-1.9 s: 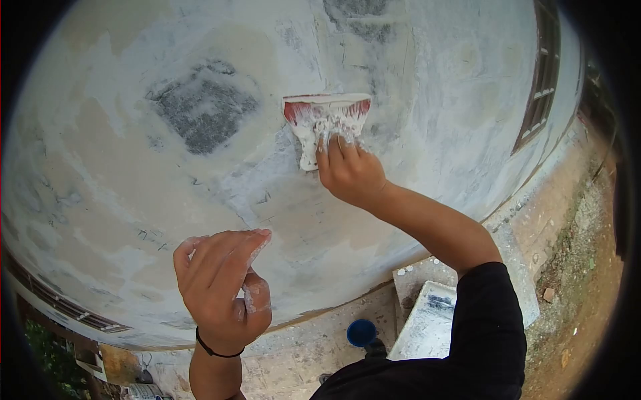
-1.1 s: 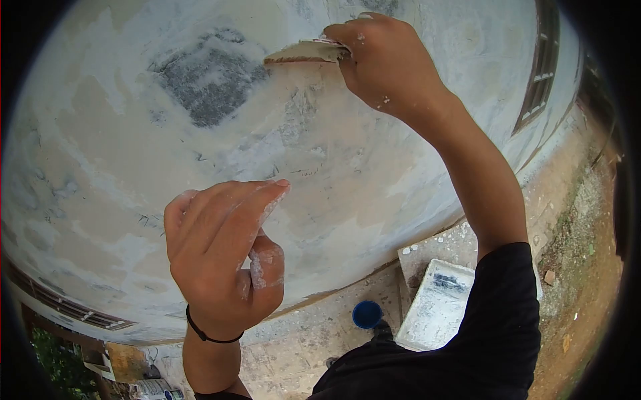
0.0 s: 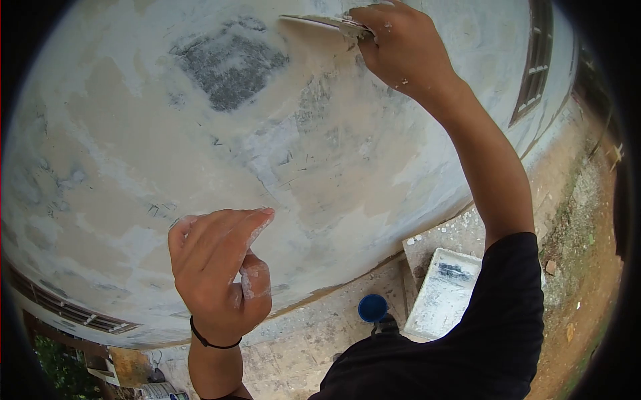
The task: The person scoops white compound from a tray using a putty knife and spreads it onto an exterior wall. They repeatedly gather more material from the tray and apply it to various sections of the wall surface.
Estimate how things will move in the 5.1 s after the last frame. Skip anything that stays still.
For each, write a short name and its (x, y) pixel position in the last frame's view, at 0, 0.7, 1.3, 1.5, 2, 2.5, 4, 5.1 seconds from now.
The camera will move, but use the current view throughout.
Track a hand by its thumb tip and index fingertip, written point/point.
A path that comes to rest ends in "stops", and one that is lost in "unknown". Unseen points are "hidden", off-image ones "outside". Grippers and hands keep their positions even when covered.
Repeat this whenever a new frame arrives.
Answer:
red putty scraper coated in white compound: (329, 24) (316, 157) (335, 76) (317, 189) (329, 57) (265, 177) (272, 157) (267, 178)
left hand: (247, 263)/(264, 218) (241, 282)/(252, 244) (261, 265)/(277, 225) (271, 255)/(285, 216) (262, 244)/(276, 206) (208, 254)/(220, 227) (170, 279)/(174, 255) (193, 275)/(205, 254)
right hand: (366, 36)/(355, 25) (345, 156)/(340, 155) (351, 106)/(342, 90) (327, 211)/(319, 200) (361, 52)/(353, 45) (258, 209)/(257, 194) (286, 175)/(286, 163) (288, 185)/(283, 174)

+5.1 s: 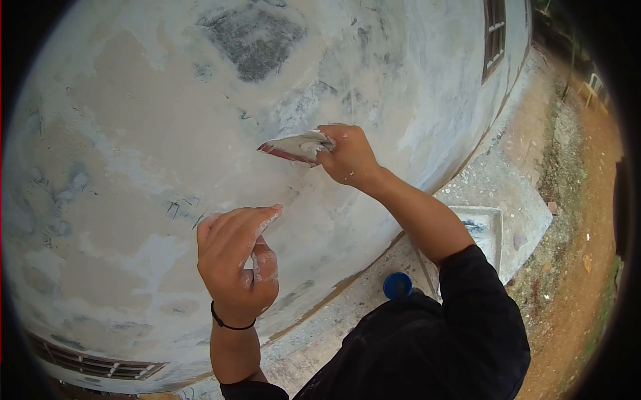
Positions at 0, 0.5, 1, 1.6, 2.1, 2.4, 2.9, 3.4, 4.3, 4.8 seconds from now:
red putty scraper coated in white compound: (297, 147) (354, 84) (270, 187) (352, 92) (289, 212) (325, 116) (314, 121) (321, 125) (283, 149) (328, 14)
left hand: (254, 246)/(271, 213) (263, 239)/(290, 198) (254, 256)/(278, 214) (238, 239)/(252, 201) (258, 231)/(274, 191) (246, 201)/(268, 158) (253, 107)/(269, 66) (261, 87)/(273, 59) (236, 118)/(256, 83) (213, 91)/(233, 50)
right hand: (321, 149)/(313, 140) (360, 102)/(358, 85) (298, 212)/(291, 202) (364, 110)/(365, 90) (300, 224)/(293, 211) (344, 124)/(342, 111) (316, 153)/(314, 140) (336, 139)/(335, 126) (284, 181)/(282, 168) (349, 3)/outside

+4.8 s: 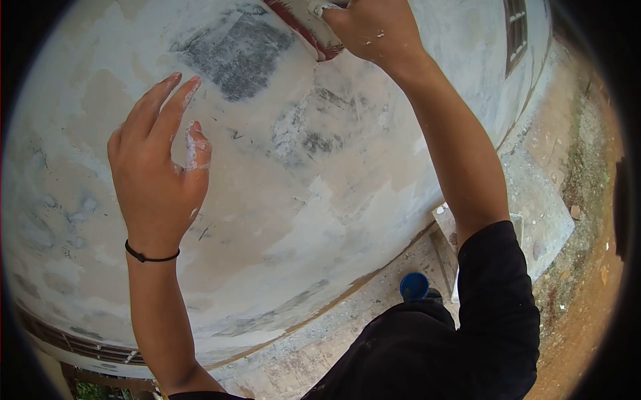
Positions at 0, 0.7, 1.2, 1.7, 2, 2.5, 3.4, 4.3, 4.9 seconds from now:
red putty scraper coated in white compound: (309, 18) (261, 82) (280, 104) (307, 170) (304, 169) (305, 174) (303, 164) (318, 170) (305, 140)
left hand: (185, 130)/(197, 85) (157, 126)/(167, 74) (252, 151)/(261, 111) (298, 230)/(295, 214) (306, 221)/(309, 215) (297, 224)/(302, 211) (301, 219)/(303, 211) (293, 223)/(303, 200) (293, 196)/(303, 182)
right hand: (330, 2)/outside (291, 79)/(282, 62) (284, 142)/(285, 133) (324, 193)/(312, 178) (314, 193)/(302, 175) (341, 185)/(330, 166) (314, 199)/(305, 190) (353, 188)/(344, 180) (344, 163)/(343, 158)

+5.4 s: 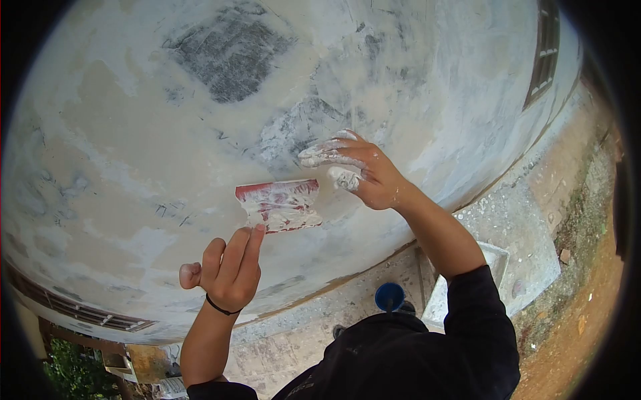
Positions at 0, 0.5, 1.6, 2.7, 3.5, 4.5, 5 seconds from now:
red putty scraper coated in white compound: (279, 205) (262, 238) (267, 236) (273, 215) (297, 143) (329, 142) (257, 197)
left hand: (241, 241)/(253, 225) (229, 276)/(237, 260) (234, 266)/(240, 253) (235, 245)/(244, 228) (264, 256)/(256, 239) (248, 301)/(245, 287) (251, 308)/(247, 294)
right hand: (334, 186)/(311, 169) (289, 168)/(286, 144) (313, 175)/(295, 138) (306, 198)/(298, 172) (312, 179)/(304, 160) (342, 157)/(342, 141) (266, 222)/(259, 215)

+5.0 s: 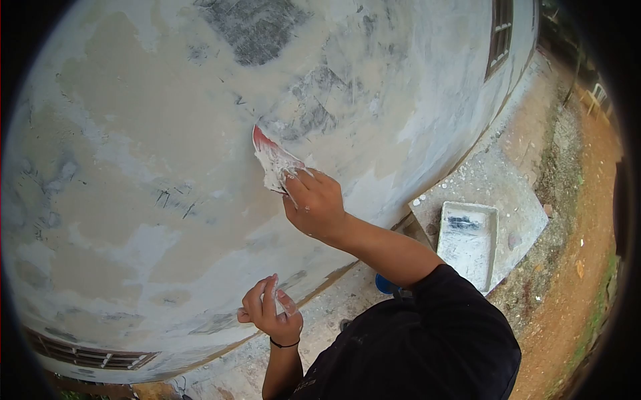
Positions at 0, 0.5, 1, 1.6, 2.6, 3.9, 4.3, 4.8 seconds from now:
red putty scraper coated in white compound: (277, 163) (355, 102) (282, 163) (314, 109) (344, 86) (285, 174) (345, 243) (416, 281)
left hand: (280, 295)/(275, 277) (289, 291)/(284, 275) (283, 299)/(277, 283) (289, 297)/(286, 283) (291, 314)/(287, 300) (344, 300)/(338, 285) (312, 343)/(309, 329) (335, 341)/(334, 328)
right hand: (288, 189)/(283, 180) (366, 117)/(364, 102) (299, 182)/(295, 170) (317, 140)/(317, 135) (349, 112)/(352, 105) (282, 206)/(282, 199) (355, 247)/(354, 242) (423, 285)/(422, 281)

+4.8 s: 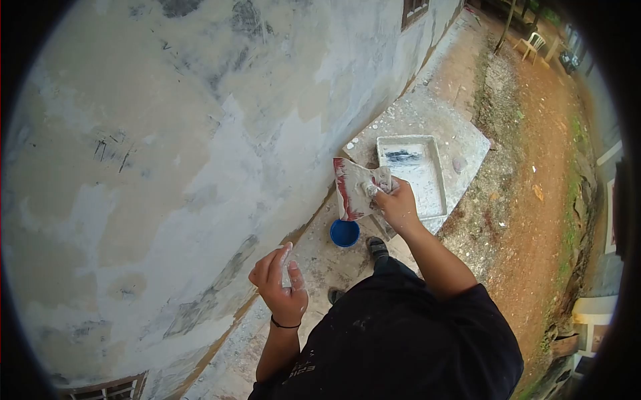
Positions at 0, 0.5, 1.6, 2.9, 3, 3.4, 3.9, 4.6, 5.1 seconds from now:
red putty scraper coated in white compound: (361, 188) (430, 172) (412, 155) (389, 167) (387, 169) (386, 172) (392, 176) (373, 168) (291, 351)
left hand: (291, 263)/(286, 248) (420, 167)/(417, 154) unknown
right hand: (368, 189)/(367, 187) (436, 173)/(435, 174) (421, 157)/(417, 155) (392, 176)/(393, 173) (390, 177)/(391, 174) (386, 176)/(388, 175) (397, 175)/(394, 174) (389, 161)/(377, 156) (302, 341)/(283, 337)

